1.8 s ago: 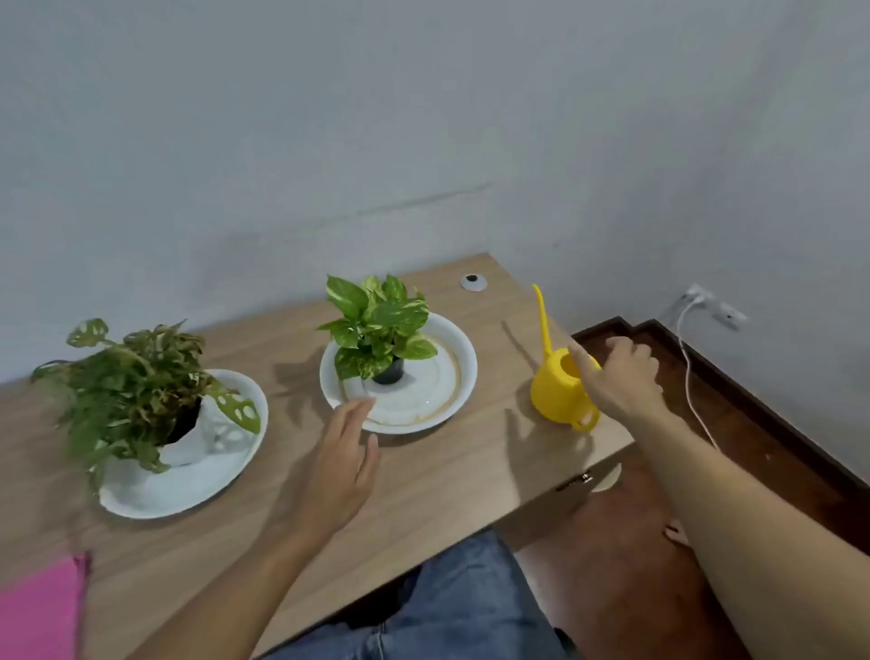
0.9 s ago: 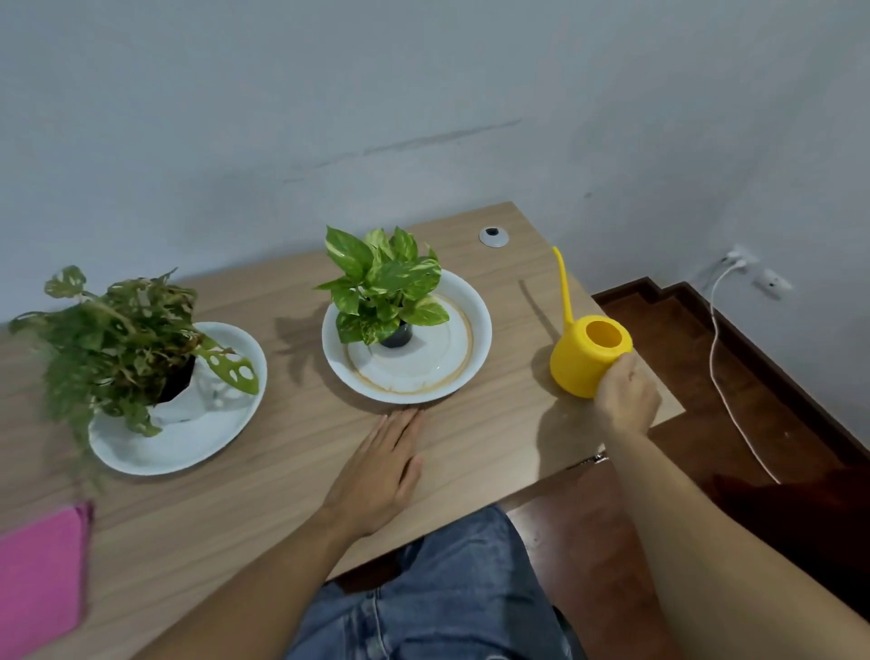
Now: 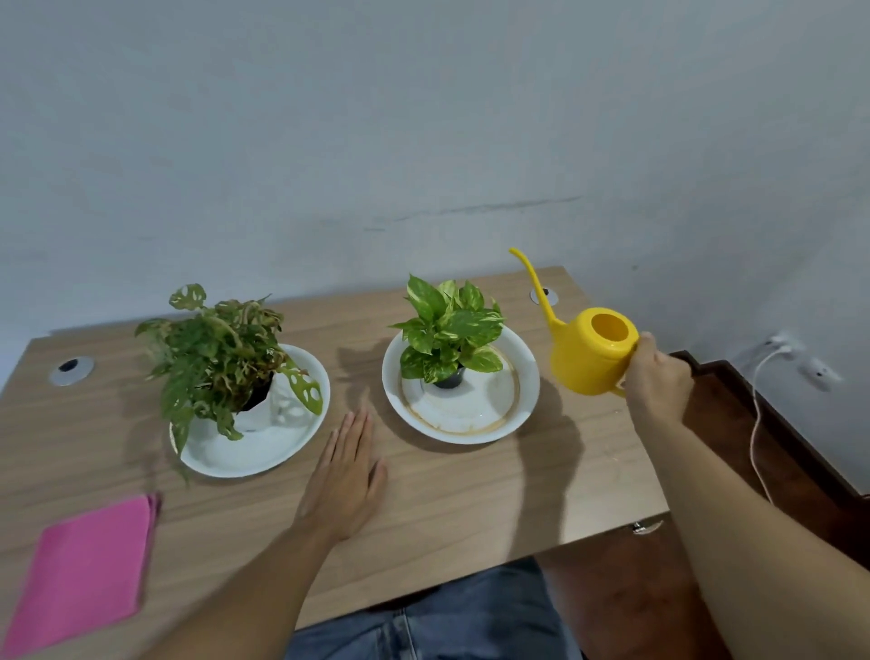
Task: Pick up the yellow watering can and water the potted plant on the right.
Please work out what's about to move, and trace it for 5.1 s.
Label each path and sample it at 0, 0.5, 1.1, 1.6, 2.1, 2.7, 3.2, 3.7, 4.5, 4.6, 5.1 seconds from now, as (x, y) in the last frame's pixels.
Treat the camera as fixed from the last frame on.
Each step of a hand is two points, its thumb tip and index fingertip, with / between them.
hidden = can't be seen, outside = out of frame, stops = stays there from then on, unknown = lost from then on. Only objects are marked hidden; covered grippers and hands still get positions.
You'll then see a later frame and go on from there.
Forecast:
yellow watering can: (593, 351) (612, 293) (623, 288) (618, 292) (638, 302) (653, 292) (612, 283) (612, 307) (652, 299) (643, 297) (614, 295)
right hand: (651, 334)/(628, 369) (670, 255)/(664, 298) (666, 235)/(675, 280) (657, 235)/(672, 279) (673, 246)/(697, 286) (695, 239)/(721, 281) (649, 228)/(672, 268) (645, 250)/(667, 291) (698, 247)/(717, 290) (687, 244)/(708, 287) (649, 238)/(671, 281)

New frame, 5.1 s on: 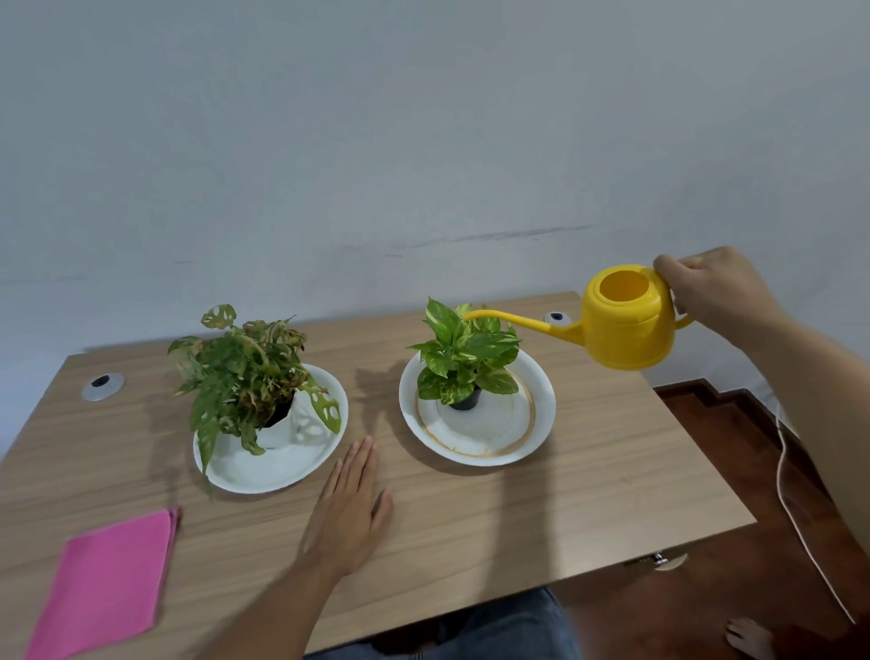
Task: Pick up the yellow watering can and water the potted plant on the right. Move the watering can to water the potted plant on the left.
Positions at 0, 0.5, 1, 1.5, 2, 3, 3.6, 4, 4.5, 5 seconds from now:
yellow watering can: (628, 318) (612, 320) (506, 290) (413, 302) (410, 319) (393, 286) (463, 297) (440, 280) (405, 302) (474, 302)
left hand: (386, 488)/(371, 444) (362, 499)/(354, 455) (299, 540)/(293, 493) (270, 549)/(253, 503) (269, 544)/(243, 500) (271, 544)/(237, 501) (272, 544)/(240, 503) (271, 544)/(240, 502) (273, 543)/(240, 501) (309, 542)/(307, 497)
right hand: (661, 264)/(684, 306) (650, 274)/(669, 313) (541, 237)/(553, 277) (435, 245)/(460, 280) (424, 259)/(462, 284) (407, 230)/(441, 257) (474, 239)/(511, 264) (464, 230)/(493, 257) (418, 247)/(456, 273) (498, 249)/(530, 278)

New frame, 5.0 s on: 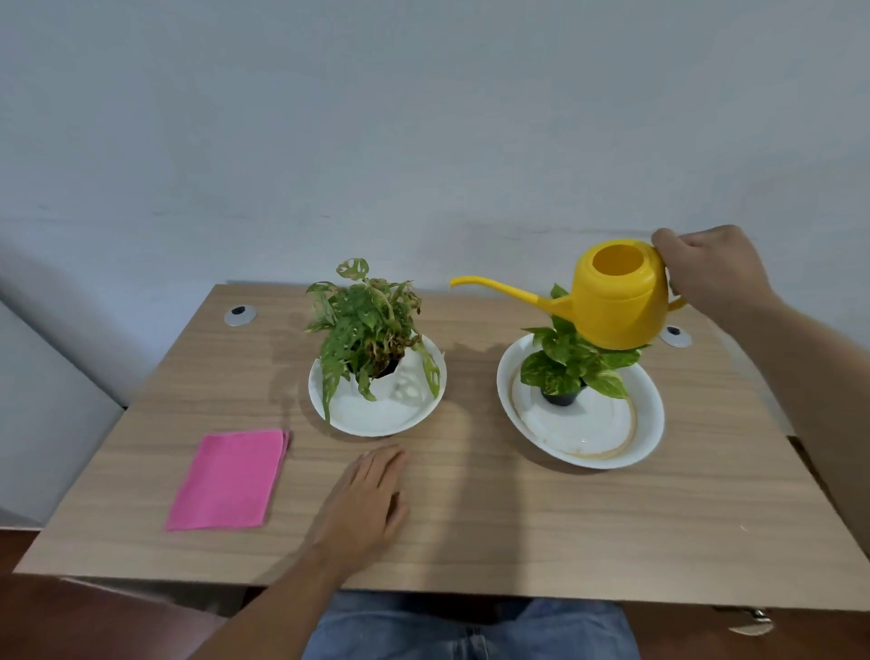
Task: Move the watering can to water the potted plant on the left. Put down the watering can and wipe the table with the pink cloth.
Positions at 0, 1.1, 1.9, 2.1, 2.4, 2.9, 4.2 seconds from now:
yellow watering can: (618, 294) (763, 371) (741, 477) (730, 482) (727, 480) stops
left hand: (400, 492)/(402, 451) (448, 488)/(438, 438) (447, 490)/(436, 440) (448, 491)/(437, 440) (448, 490)/(436, 442) (448, 490)/(435, 441) (209, 457)/(207, 421)
right hand: (663, 241)/(690, 279) (853, 329)/(845, 380) (824, 500)/(767, 517) (815, 502)/(767, 516) (809, 501)/(759, 515) (799, 505)/(805, 503) (281, 467)/(274, 438)

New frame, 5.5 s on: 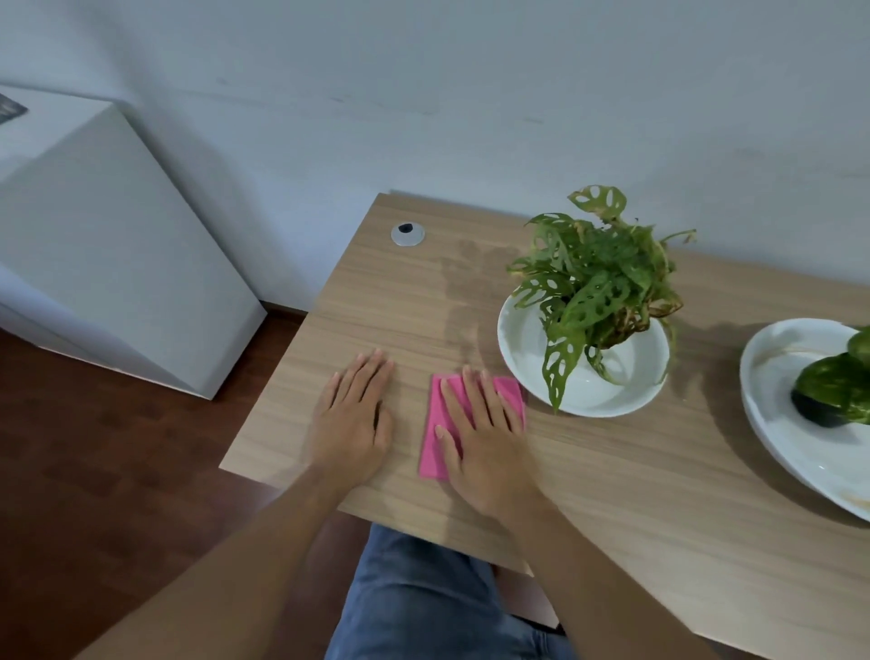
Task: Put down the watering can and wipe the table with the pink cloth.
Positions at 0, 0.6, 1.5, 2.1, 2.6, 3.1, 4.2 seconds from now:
pink cloth: (470, 426) (495, 435) (671, 458) (691, 400) (723, 474) (700, 487) (707, 462)
left hand: (384, 402)/(385, 360) (456, 370)/(455, 336) (539, 424)/(494, 373) (550, 426)/(500, 374) (552, 428)/(501, 377) (554, 429)/(501, 377) (590, 492)/(581, 437)
right hand: (446, 423)/(454, 377) (468, 429)/(474, 384) (633, 439)/(653, 399) (656, 387)/(671, 353) (681, 463)/(692, 413) (657, 476)/(666, 426) (663, 451)/(671, 402)

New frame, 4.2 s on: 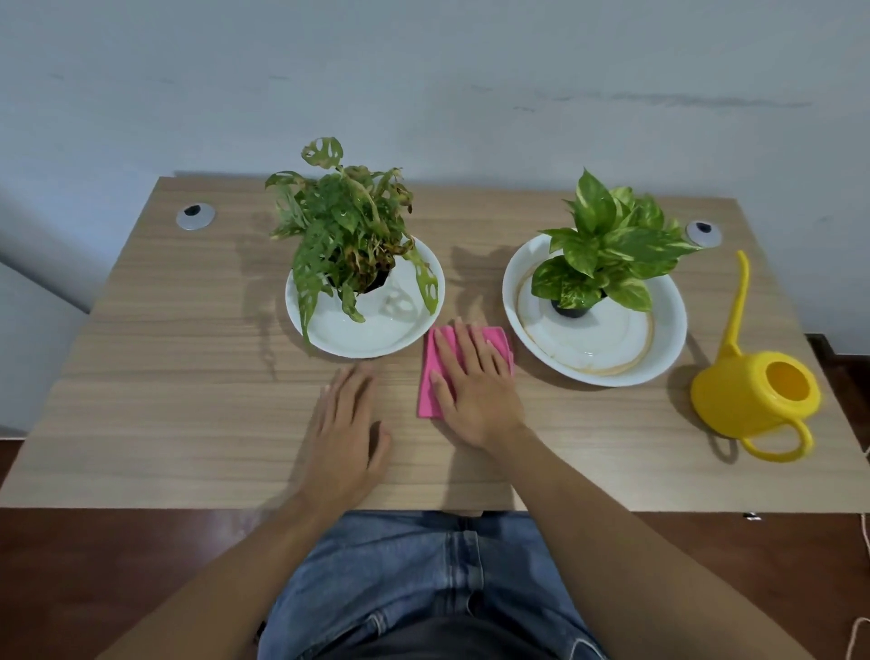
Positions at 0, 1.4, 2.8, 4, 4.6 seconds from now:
pink cloth: (465, 372) (472, 300) (523, 416) (497, 390) (454, 360)
left hand: (380, 423)/(371, 378) (433, 378)/(431, 329) (445, 382)/(438, 336) (430, 392)/(426, 344) (299, 398)/(291, 358)
right hand: (438, 371)/(445, 328) (441, 306)/(449, 272) (493, 413)/(500, 367) (471, 389)/(473, 346) (431, 361)/(435, 322)

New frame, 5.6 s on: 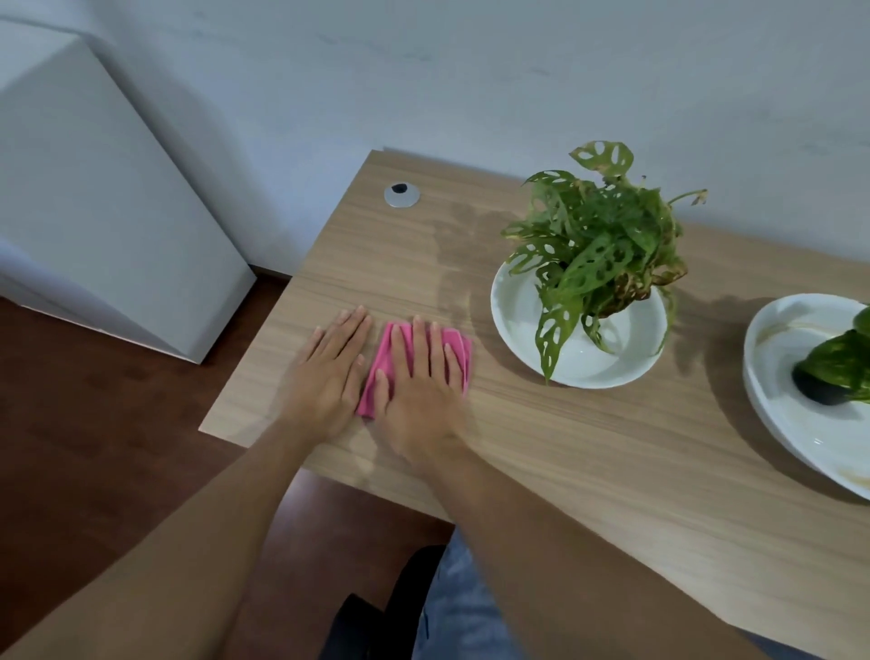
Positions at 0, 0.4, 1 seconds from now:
left hand: (360, 355)/(367, 318) (367, 351)/(365, 314) (515, 424)/(515, 375)
right hand: (387, 372)/(405, 329) (392, 380)/(414, 332) (558, 454)/(564, 404)

